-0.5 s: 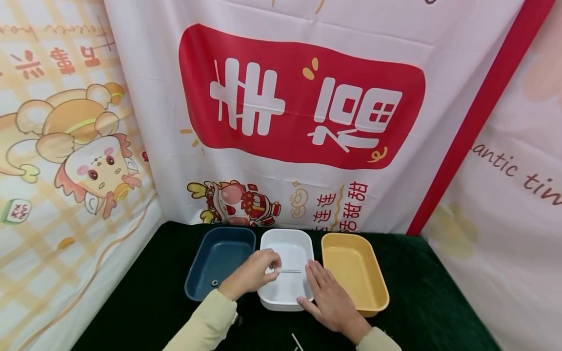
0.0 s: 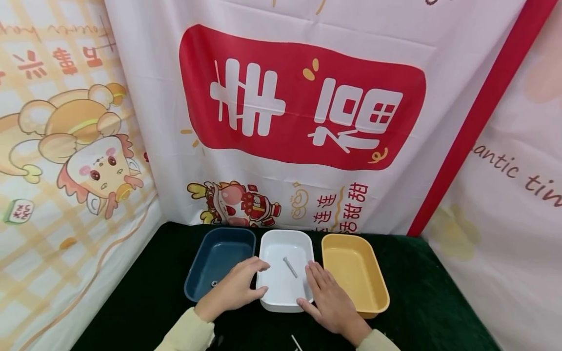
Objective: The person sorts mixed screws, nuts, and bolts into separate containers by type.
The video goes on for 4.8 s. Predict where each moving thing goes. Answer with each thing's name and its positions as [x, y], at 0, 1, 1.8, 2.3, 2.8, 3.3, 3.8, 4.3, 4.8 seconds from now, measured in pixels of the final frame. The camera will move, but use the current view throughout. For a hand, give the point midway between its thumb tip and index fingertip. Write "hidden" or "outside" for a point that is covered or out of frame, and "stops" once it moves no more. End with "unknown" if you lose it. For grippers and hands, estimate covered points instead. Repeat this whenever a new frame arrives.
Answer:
silver bolt: hidden hidden hidden hidden hidden [283, 323] [285, 284] [289, 271] [280, 257]
left hand: [266, 277] [289, 346] outside outside outside [270, 322] [272, 284] [282, 261] [283, 269]

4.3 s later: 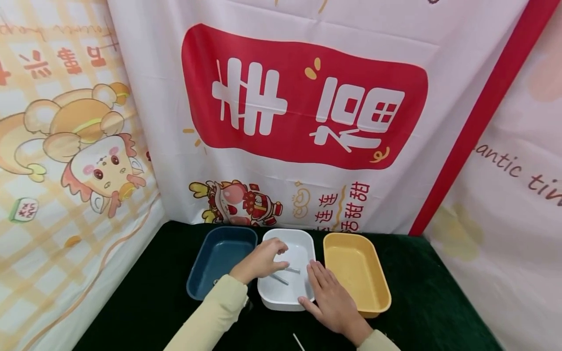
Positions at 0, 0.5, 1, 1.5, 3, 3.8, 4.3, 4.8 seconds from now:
silver bolt: [291, 269] [277, 252] stops
silver bolt: [299, 342] [299, 342] [299, 342] [299, 342] [297, 348] [288, 330] [282, 303] [281, 270]
left hand: [284, 260] [285, 268] [293, 289] [299, 315] [290, 349] [272, 327] [265, 301] [268, 272]

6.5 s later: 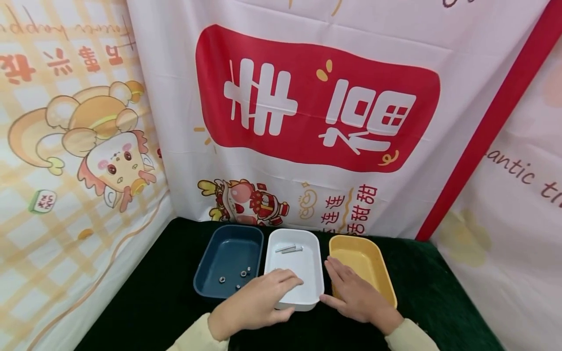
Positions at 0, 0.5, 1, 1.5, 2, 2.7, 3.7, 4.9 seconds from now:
thin brass screw: hidden hidden hidden hidden hidden [289, 347] [309, 310] [344, 283]
left hand: [295, 296] [296, 335] outside outside outside [284, 348] [301, 310] [334, 283]
right hand: [318, 277] [357, 275] [368, 282] unknown

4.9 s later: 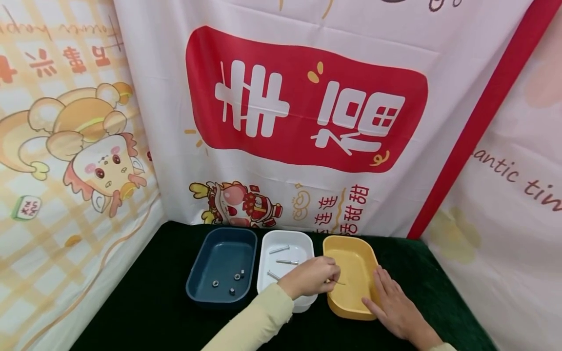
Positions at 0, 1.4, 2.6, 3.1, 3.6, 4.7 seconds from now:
left hand: [328, 284] [305, 299] outside outside outside [300, 324]

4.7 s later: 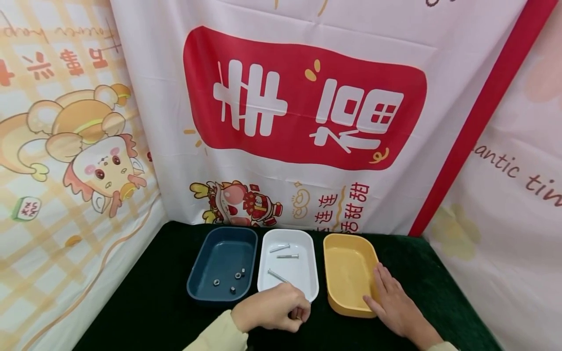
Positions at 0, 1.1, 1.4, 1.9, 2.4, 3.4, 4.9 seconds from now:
small dark screw: [293, 316] [329, 275] [338, 274] [336, 281] [333, 287] stops
left hand: [299, 323] [326, 277] [336, 275] [339, 272] [324, 272] [316, 350] outside

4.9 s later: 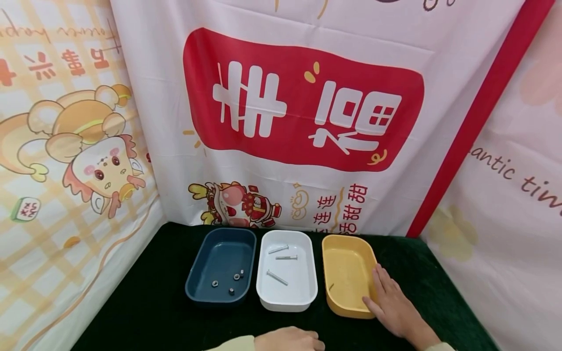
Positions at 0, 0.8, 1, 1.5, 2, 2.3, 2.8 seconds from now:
small dark screw: hidden hidden hidden [329, 346] [335, 300] [337, 286] hidden
left hand: outside outside outside [321, 342] [324, 299] [327, 286] unknown

